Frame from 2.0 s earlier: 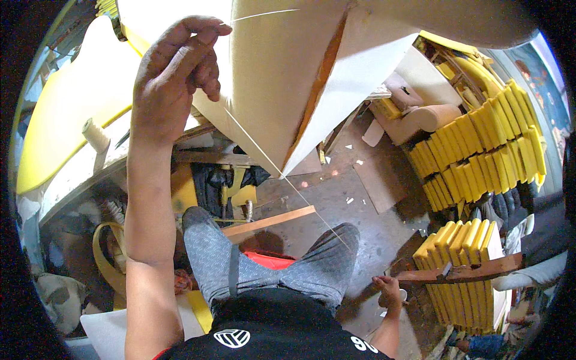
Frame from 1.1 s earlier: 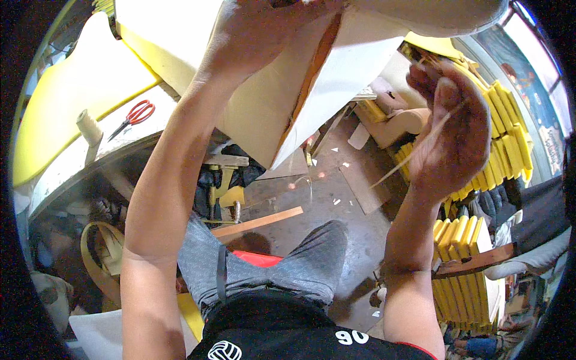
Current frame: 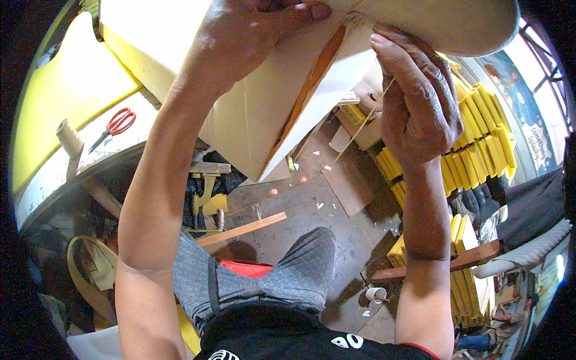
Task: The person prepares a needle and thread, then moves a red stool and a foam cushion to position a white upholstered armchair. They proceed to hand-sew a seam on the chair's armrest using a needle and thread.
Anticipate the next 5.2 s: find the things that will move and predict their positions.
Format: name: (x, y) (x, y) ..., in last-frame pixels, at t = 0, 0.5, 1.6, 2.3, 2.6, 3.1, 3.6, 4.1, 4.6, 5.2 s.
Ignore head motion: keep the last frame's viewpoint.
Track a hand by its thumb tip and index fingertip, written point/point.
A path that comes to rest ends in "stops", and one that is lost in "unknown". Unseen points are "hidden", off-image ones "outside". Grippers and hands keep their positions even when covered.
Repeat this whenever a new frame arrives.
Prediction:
curved needle with thread: (367, 25) (361, 23) (357, 13) (375, 5) (375, 1) outside outside outside outside (355, 7)
left hand: (323, 8)/(291, 16) (322, 7)/(289, 15) (321, 14)/(291, 18) (329, 23)/(293, 21) (328, 22)/(295, 20) (313, 28)/(298, 22) (354, 94)/(361, 79) (313, 72)/(317, 54) (339, 38)/(347, 50) (325, 62)/(321, 66)
right hand: (397, 53)/(386, 44) (385, 52)/(371, 42) (396, 19)/(387, 5) (410, 8)/outside outside outside outside (473, 10)/outside (431, 34)/(423, 0) (374, 44)/(357, 17)

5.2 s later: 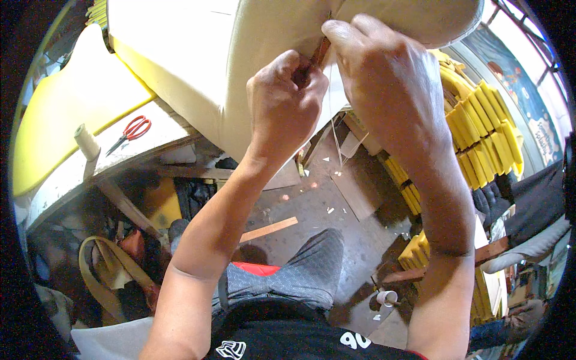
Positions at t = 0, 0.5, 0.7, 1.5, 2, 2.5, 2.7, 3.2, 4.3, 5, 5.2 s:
curved needle with thread: (329, 20) (325, 38) (280, 105) (167, 284) (176, 314) (183, 258) (245, 255) (295, 222) (341, 104) (392, 72) (385, 56)
left hand: (313, 69)/(310, 73) (311, 74)/(300, 77) (270, 125)/(261, 131) (172, 296)/(168, 298) (178, 318)/(175, 319) (183, 266)/(180, 262) (229, 264)/(227, 261) (286, 225)/(290, 219) (318, 116)/(317, 105) (321, 48)/(315, 52) (317, 50)/(316, 53)
right hand: (349, 49)/(333, 28) (340, 126)/(335, 103) (327, 163)/(328, 139) (317, 143)/(340, 107) (312, 137)/(291, 106) (377, 142)/(380, 128) (282, 253)/(279, 220) (311, 245)/(309, 226) (373, 72)/(351, 77) (381, 74)/(384, 60) (369, 60)/(372, 46)

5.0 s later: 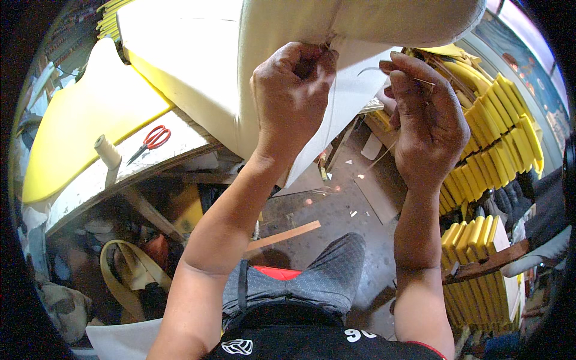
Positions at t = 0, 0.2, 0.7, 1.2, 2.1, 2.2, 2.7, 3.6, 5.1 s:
curved needle with thread: (405, 76) (397, 60) (355, 47) (354, 43) (358, 42) (358, 41) (356, 40) (353, 41) (347, 35)
left hand: (333, 54)/(328, 58) (329, 57)/(328, 59) (325, 60)/(324, 57) (322, 61)/(321, 57) (321, 62)/(318, 58) (321, 62)/(317, 56) (321, 60)/(316, 56) (321, 61)/(317, 57) (329, 65)/(324, 53)
right hand: (394, 78)/(396, 63) (381, 64)/(383, 50) (359, 57)/(360, 48) (366, 57)/(362, 45) (366, 49)/(364, 40) (367, 47)/(365, 39) (363, 52)/(363, 44) (357, 53)/(357, 44) (366, 35)/(358, 33)

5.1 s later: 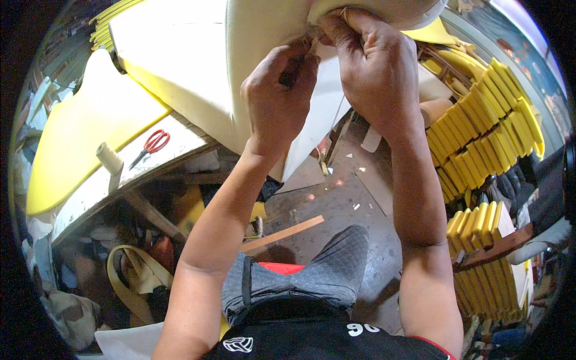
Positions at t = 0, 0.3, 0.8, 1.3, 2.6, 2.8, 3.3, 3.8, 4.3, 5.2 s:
curved needle with thread: (322, 27) (321, 29) (324, 15) (319, 22) (311, 28) (311, 29) (305, 43) (301, 54) (218, 193) (191, 314)
left hand: (310, 57)/(305, 47) (313, 55)/(305, 47) (303, 54)/(302, 46) (302, 56)/(301, 51) (293, 69)/(294, 50) (296, 63)/(295, 51) (301, 58)/(297, 55) (289, 72)/(285, 69) (213, 205)/(212, 203) (190, 318)/(189, 319)
right hand: (340, 25)/(333, 24) (337, 28)/(330, 26) (332, 34)/(332, 24) (333, 54)/(335, 27) (357, 95)/(340, 83) (395, 116)/(372, 96) (406, 122)/(383, 101) (378, 133)/(362, 115) (417, 191)/(392, 143) (274, 91)/(262, 74)

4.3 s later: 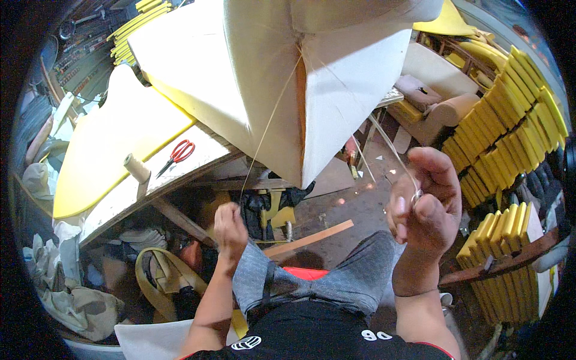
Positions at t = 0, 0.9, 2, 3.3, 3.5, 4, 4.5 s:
curved needle with thread: (239, 202) (215, 315) (311, 204) (322, 45) (320, 45) (310, 44) (315, 39)
left hand: (235, 212)/(234, 211) (213, 319)/(212, 320) (296, 208)/(294, 203) (270, 62)/(273, 64) (270, 63)/(273, 65) (273, 71)/(272, 71) (308, 107)/(304, 103)
right hand: (420, 203)/(397, 149) (275, 104)/(264, 87) (326, 219)/(325, 207) (326, 63)/(326, 53) (324, 61)/(320, 53) (322, 64)/(312, 51) (322, 41)/(319, 35)

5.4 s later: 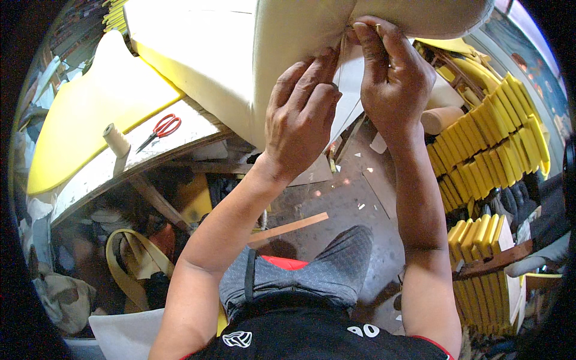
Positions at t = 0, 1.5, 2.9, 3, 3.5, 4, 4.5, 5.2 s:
curved needle with thread: (353, 29) (341, 58) (275, 149) (252, 172) (199, 255) (195, 299) (197, 234) (322, 188)
left hand: (335, 96)/(335, 92) (330, 67)/(340, 74) (273, 160)/(268, 162) (252, 185)/(248, 185) (200, 261)/(197, 262) (198, 303)/(196, 305) (195, 242)/(193, 239) (305, 194)/(307, 191)
right hand: (358, 30)/(360, 23) (368, 48)/(361, 22) (428, 235)/(417, 172) (439, 236)/(429, 179) (365, 153)/(378, 122) (302, 102)/(284, 83) (405, 134)/(408, 116) (335, 224)/(337, 201)

